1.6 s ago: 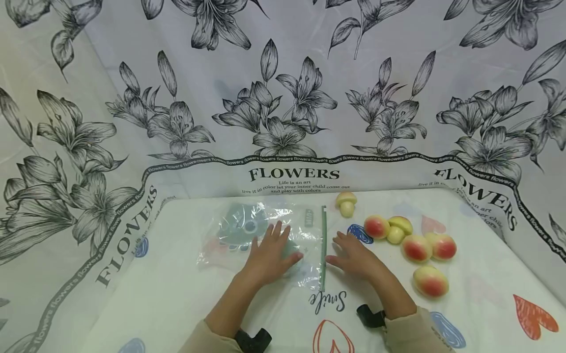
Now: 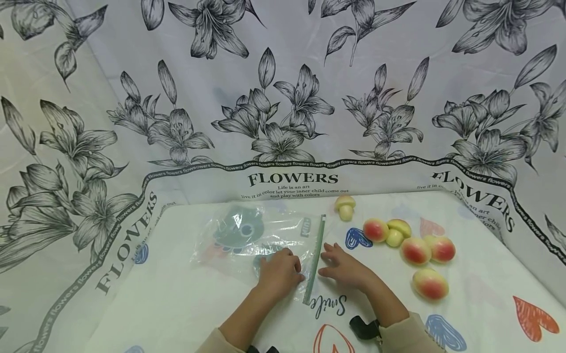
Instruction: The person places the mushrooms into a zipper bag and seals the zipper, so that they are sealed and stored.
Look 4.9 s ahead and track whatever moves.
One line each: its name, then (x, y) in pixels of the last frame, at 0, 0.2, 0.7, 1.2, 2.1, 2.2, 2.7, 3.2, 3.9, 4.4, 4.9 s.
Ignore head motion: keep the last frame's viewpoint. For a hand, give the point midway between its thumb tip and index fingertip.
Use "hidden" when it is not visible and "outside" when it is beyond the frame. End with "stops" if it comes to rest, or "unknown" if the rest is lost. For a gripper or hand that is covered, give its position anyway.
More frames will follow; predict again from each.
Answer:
clear zipper bag: (259, 246) (259, 244) (260, 243) (266, 242) stops
red and yellow toy mushroom: (375, 231) (375, 231) (375, 231) (375, 231) (375, 231) (375, 231) (375, 231) (371, 230) (368, 228) (362, 215) (334, 219)
left hand: (295, 278) (295, 276) (302, 275) (298, 278) (280, 245) (281, 246) (285, 245) (282, 244) (280, 242) stops
right hand: (313, 265) (312, 265) (308, 260) (312, 259) (316, 267) (316, 266) (328, 247) (362, 230) (361, 226) (357, 211) (333, 218)

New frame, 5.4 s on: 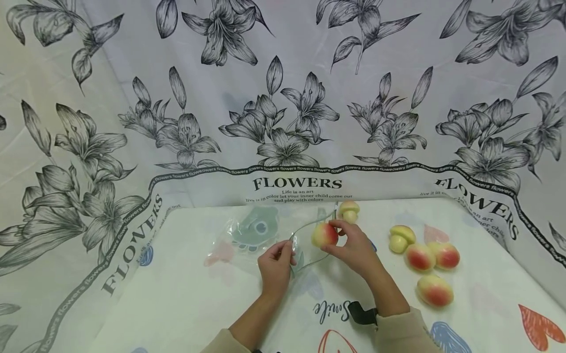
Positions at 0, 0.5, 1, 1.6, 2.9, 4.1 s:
red and yellow toy mushroom: (325, 236) (315, 248) stops
red and yellow toy mushroom: (402, 238) (402, 238) (402, 238) (399, 235) (366, 245) (357, 239)
right hand: (320, 236) (314, 247) (337, 235) (386, 227) (364, 239) (352, 240)

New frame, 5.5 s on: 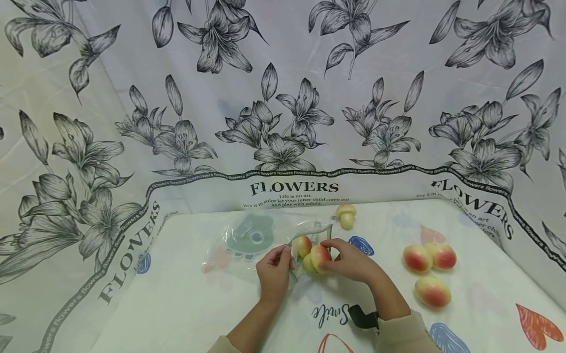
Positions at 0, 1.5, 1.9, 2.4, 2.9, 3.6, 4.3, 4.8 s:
red and yellow toy mushroom: (417, 259) (417, 259) (417, 259) (412, 257) (391, 248) (386, 248) (380, 247) (357, 243)
right hand: (314, 257) (327, 243) (386, 230) (397, 246) (378, 243) (374, 238) (372, 240) (355, 239)

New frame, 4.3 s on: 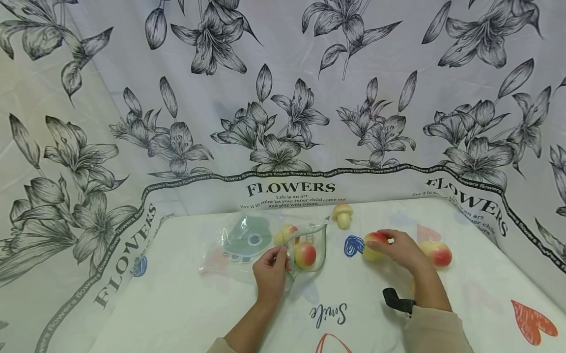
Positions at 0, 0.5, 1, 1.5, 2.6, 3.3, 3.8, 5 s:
red and yellow toy mushroom: (376, 246) (353, 242) (344, 245) (341, 249) (324, 253) (318, 255) (313, 255) (308, 257)
right hand: (369, 239) (351, 239) (342, 244) (339, 248) (321, 254) (314, 255) (309, 255) (308, 257)

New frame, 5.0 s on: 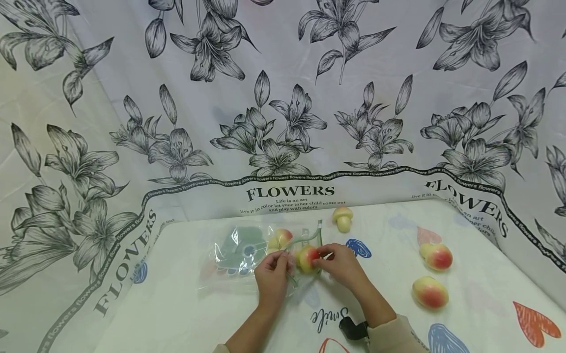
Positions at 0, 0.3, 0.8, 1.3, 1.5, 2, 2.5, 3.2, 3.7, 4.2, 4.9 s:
red and yellow toy mushroom: (308, 260) (306, 260) (294, 260) stops
pale yellow toy mushroom: (342, 219) (342, 219) (342, 219) (342, 219) (342, 219) (339, 220) (344, 227) (347, 233) (344, 242) (340, 255) (324, 255)
right hand: (308, 260) (309, 259) (335, 241) (348, 224) (339, 212) (334, 208) (338, 217) (345, 229) (343, 241) (338, 256) (320, 256)

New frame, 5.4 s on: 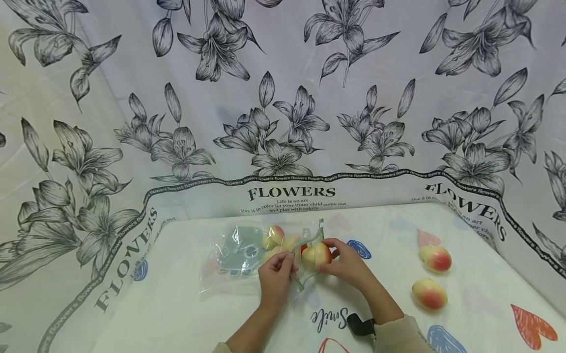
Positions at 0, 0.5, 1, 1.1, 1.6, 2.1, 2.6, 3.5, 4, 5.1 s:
red and yellow toy mushroom: (435, 258) (435, 258) (435, 258) (435, 258) (435, 258) (435, 258) (435, 258) (385, 256) (365, 255) (344, 254)
right hand: (313, 256) (313, 260) (314, 259) (313, 260) (318, 256) (368, 231) (429, 242) (378, 252) (361, 254) (340, 253)

